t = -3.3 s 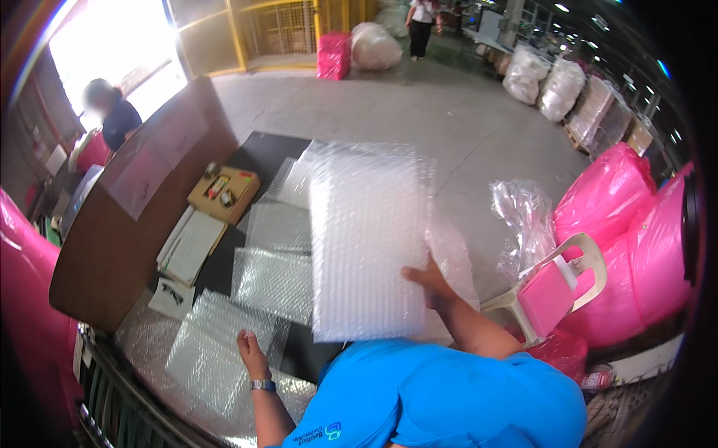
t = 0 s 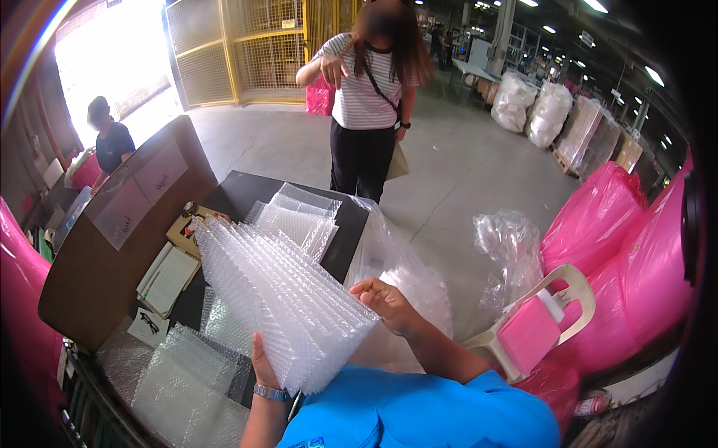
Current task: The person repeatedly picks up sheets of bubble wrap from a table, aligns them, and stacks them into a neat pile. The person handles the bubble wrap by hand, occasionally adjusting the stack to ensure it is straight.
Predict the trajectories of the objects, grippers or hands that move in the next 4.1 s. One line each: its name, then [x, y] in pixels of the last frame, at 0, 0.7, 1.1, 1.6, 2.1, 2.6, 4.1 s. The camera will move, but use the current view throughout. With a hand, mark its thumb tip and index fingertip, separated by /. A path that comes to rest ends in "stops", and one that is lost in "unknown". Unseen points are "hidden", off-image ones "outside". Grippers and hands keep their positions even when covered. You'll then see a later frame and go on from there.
stack of bubble wrap sheets: [289, 302] [273, 300] [284, 292] [277, 297] [292, 301] [296, 301] [260, 304]
left hand: [254, 334]/[281, 317] [248, 347]/[273, 326] [273, 355]/[250, 325] [270, 359]/[258, 330] [284, 360]/[269, 327] [287, 359]/[260, 327] [238, 351]/[264, 330]
right hand: [363, 295]/[353, 293] [361, 309]/[353, 301] [351, 326]/[341, 263] [332, 337]/[341, 256] [346, 313]/[348, 253] [417, 234]/[405, 250] [365, 259]/[357, 255]

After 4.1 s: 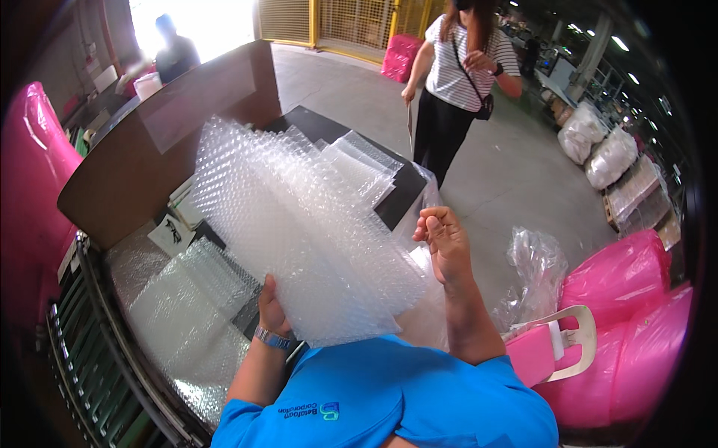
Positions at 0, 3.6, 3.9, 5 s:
stack of bubble wrap sheets: [305, 235] [244, 264] [253, 252] [308, 244]
right hand: [431, 218]/[423, 212] [333, 298]/[307, 259] [370, 270]/[332, 238] [354, 278]/[354, 236]

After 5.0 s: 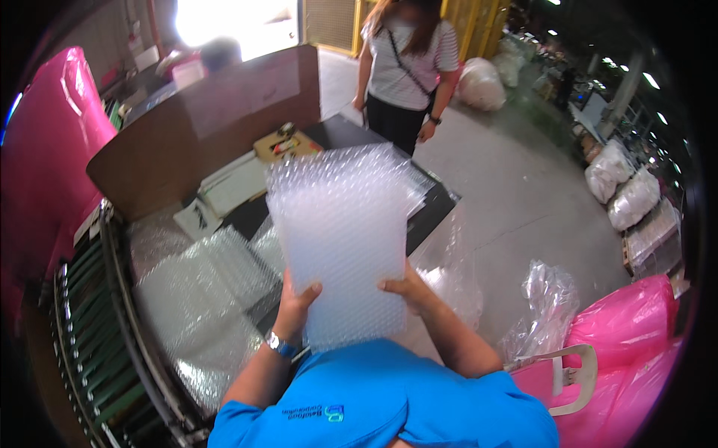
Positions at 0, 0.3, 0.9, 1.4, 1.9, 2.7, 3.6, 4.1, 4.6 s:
stack of bubble wrap sheets: [342, 246] [383, 236] [410, 232] [419, 234] [439, 246] [428, 260] [412, 248] [431, 241] [399, 247]
left hand: [320, 287]/[304, 258] [344, 285]/[321, 243] [359, 287]/[348, 254] [339, 273]/[342, 289] [315, 245]/[325, 269] [374, 160]/[367, 185] [377, 214]/[357, 230] [373, 283]/[372, 247] [342, 237]/[334, 205]
right hand: [381, 286]/[386, 246] [408, 289]/[414, 252] [435, 274]/[423, 256] [453, 265]/[428, 256] [473, 278]/[441, 263] [458, 300]/[430, 286] [434, 297]/[424, 271] [450, 285]/[441, 269] [419, 303]/[433, 260]

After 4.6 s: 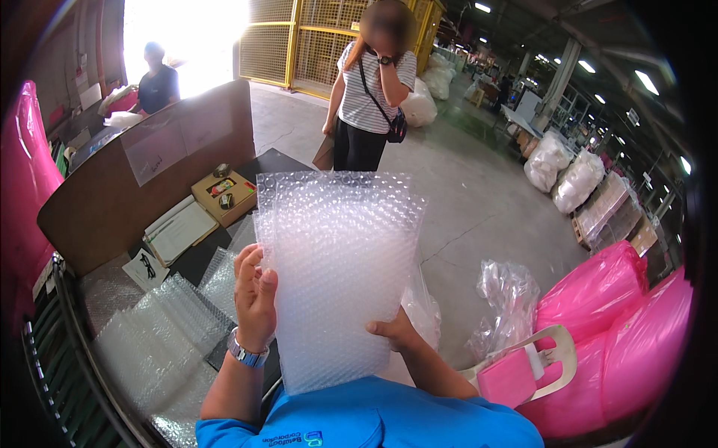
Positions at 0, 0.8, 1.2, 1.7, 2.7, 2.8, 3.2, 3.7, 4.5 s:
stack of bubble wrap sheets: [337, 278] [344, 271] [390, 244] [374, 257] [370, 266] [367, 268] [371, 267] [360, 275] [362, 260]
left hand: [278, 277]/[266, 246] [291, 269]/[286, 265] [323, 328]/[324, 325] [332, 298]/[326, 295] [313, 248]/[314, 259] [327, 249]/[323, 264] [292, 232]/[292, 239] [280, 214]/[279, 229] [270, 242]/[278, 253]
right hand: [368, 327]/[374, 283] [387, 313]/[381, 278] [427, 277]/[405, 264] [415, 288]/[389, 280] [418, 294]/[387, 281] [415, 298]/[385, 285] [417, 298]/[386, 292] [409, 303]/[376, 296] [406, 281]/[381, 276]

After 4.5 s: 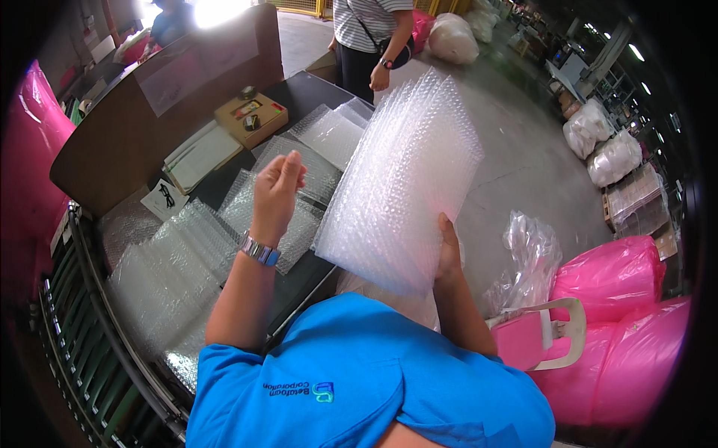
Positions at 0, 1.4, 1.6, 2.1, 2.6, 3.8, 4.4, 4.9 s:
stack of bubble wrap sheets: [398, 185] [453, 221] [485, 234] [477, 267] [401, 274] hidden hidden hidden
large clear plastic bag: [398, 305] [398, 305] [398, 305] [396, 264] [425, 240] [450, 236] [388, 223] [388, 223]
left hand: [297, 156]/[305, 170] [373, 241]/[373, 234] [369, 258]/[369, 253] [360, 334]/[359, 321] [386, 319]/[378, 321] [394, 279]/[388, 279] [219, 301]/[213, 295] [183, 295]/[168, 292]
right hand: [445, 215]/[417, 205] [473, 242]/[463, 235] [498, 252]/[482, 247] [484, 289]/[485, 288] [418, 279]/[420, 275] [497, 218]/[514, 214] [267, 238]/[267, 241] [199, 244]/[212, 251]

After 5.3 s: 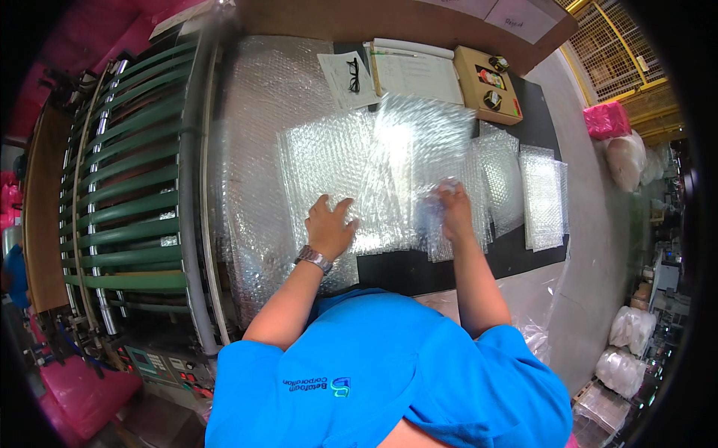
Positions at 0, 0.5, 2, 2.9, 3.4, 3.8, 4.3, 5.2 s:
stack of bubble wrap sheets: [376, 177] [346, 183] [439, 275] [392, 334] [396, 332] [352, 358] [340, 338] [370, 344]
left hand: [349, 224]/[343, 199] [309, 193]/[279, 183] [416, 330]/[381, 273] [373, 380]/[295, 322] [369, 398]/[296, 340] [330, 405]/[274, 345] [330, 409]/[263, 355] [348, 396]/[263, 376]
right hand: [440, 189]/[443, 181] [377, 183]/[396, 170] [484, 300]/[492, 238] [455, 366]/[489, 265] [460, 359]/[480, 269] unknown

